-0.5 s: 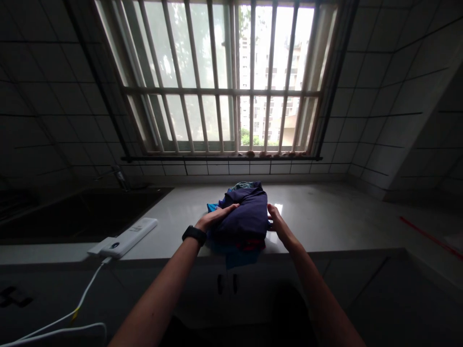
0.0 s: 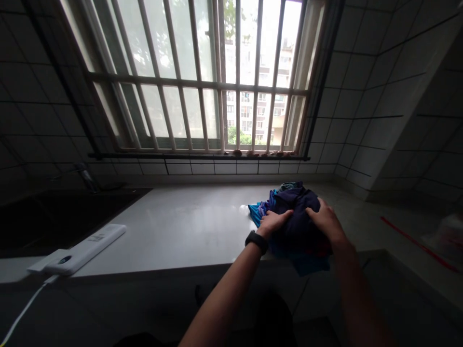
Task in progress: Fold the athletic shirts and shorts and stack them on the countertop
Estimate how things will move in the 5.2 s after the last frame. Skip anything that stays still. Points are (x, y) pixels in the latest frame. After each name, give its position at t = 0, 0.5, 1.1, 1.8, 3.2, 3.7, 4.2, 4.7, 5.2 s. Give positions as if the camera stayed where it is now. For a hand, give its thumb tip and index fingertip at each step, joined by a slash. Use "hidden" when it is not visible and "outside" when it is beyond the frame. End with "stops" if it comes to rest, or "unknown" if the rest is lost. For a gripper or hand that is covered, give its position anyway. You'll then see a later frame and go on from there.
stack of dark folded sportswear: (295, 220) (313, 215) stops
bundle of turquoise and lilac shirts: (266, 216) (284, 216) (280, 229) stops

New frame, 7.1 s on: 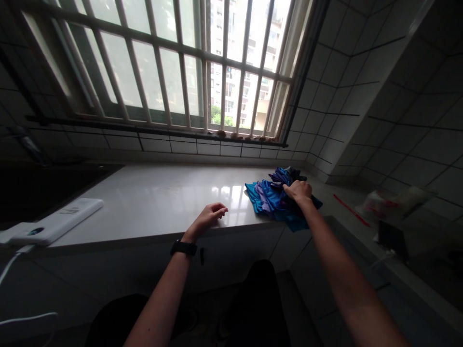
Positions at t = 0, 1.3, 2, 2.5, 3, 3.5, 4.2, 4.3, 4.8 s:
stack of dark folded sportswear: (291, 187) (291, 197) (297, 215) (293, 217) stops
bundle of turquoise and lilac shirts: (268, 200) hidden hidden (288, 194) stops
blue Yantai marathon shirt: hidden hidden hidden (289, 181) (288, 182) (290, 181) (203, 182) (204, 200) (208, 198)
right hand: (285, 185)/(294, 188) (278, 197)/(287, 197) (271, 198)/(274, 189) (274, 206)/(276, 199) (286, 193)/(289, 185) (300, 167)/(301, 171) (245, 157)/(244, 154) (230, 187)/(230, 180) (231, 200)/(228, 196)

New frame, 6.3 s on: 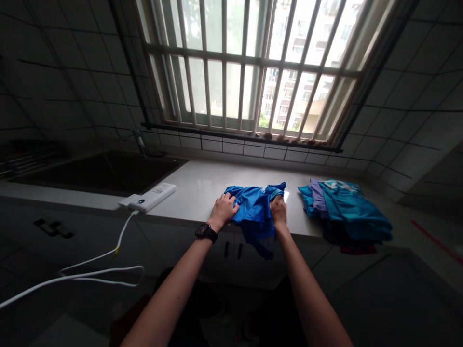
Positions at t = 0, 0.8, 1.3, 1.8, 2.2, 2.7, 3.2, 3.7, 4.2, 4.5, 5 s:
blue Yantai marathon shirt: (254, 209) (254, 208) (253, 209) (253, 212) (253, 212) (252, 212) (257, 219) (240, 236) (254, 197) (256, 206) (268, 209)
left hand: (236, 203)/(235, 202) (236, 203)/(235, 202) (235, 203)/(234, 202) (235, 203)/(234, 202) (235, 203)/(234, 201) (235, 203)/(233, 201) (233, 202)/(231, 199) (230, 198)/(230, 196) (239, 204)/(239, 203) (241, 202)/(241, 206) (250, 222)/(257, 199)
right hand: (273, 199)/(271, 198) (273, 199)/(272, 198) (271, 200)/(269, 200) (268, 200)/(268, 198) (273, 199)/(273, 193) (265, 200)/(263, 204) (274, 187)/(276, 199) (243, 203)/(244, 204) (269, 156)/(270, 154) (270, 183)/(269, 185) (286, 153)/(273, 169)

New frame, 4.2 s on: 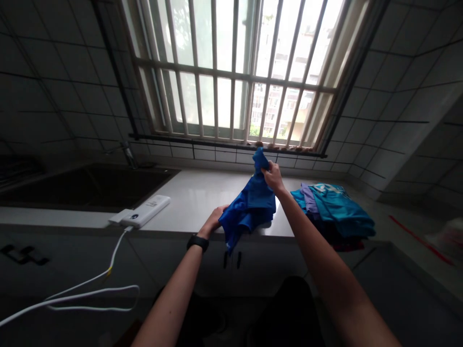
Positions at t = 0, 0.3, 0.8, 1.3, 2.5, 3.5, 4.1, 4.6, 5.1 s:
blue Yantai marathon shirt: (251, 204) (253, 213) (266, 215) (259, 219) (239, 233) (232, 238) (238, 240) (242, 242) (238, 238)
left hand: (238, 212)/(237, 211) (239, 210)/(238, 214) (250, 229)/(254, 206) (224, 175)/(217, 178) (228, 215)/(229, 211) (202, 199)/(206, 195) (215, 202)/(212, 205) (218, 221)/(217, 219) (209, 201)/(203, 202)
right hand: (264, 164)/(264, 163) (266, 190)/(265, 191) (280, 162)/(269, 177) (305, 157)/(297, 166) (267, 207)/(264, 205) (272, 216)/(268, 214) (270, 209)/(274, 207) (276, 209)/(273, 205) (277, 212)/(271, 209)

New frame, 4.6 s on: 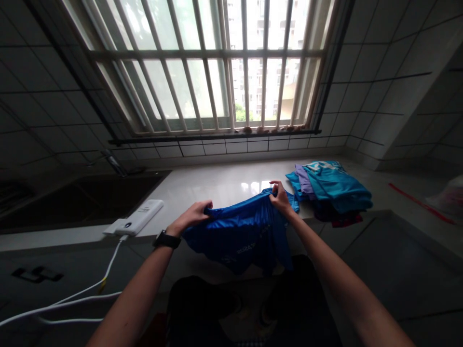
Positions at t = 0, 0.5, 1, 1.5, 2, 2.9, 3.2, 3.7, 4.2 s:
blue Yantai marathon shirt: (240, 232) (235, 230) (260, 236) (244, 222) (226, 218) (233, 232) (223, 224) (233, 216) (231, 222)
left hand: (213, 216)/(211, 214) (198, 198)/(193, 201) (221, 238)/(227, 230) (232, 189)/(225, 195) (189, 178)/(183, 177) (227, 190)/(227, 191) (211, 178)/(206, 179) (184, 171)/(180, 173) (202, 197)/(198, 190)
right hand: (271, 195)/(267, 191) (272, 198)/(266, 196) (269, 184)/(270, 192) (249, 183)/(250, 195) (269, 191)/(262, 190) (248, 187)/(245, 179) (234, 240)/(236, 223) (247, 196)/(247, 193) (262, 191)/(258, 190)

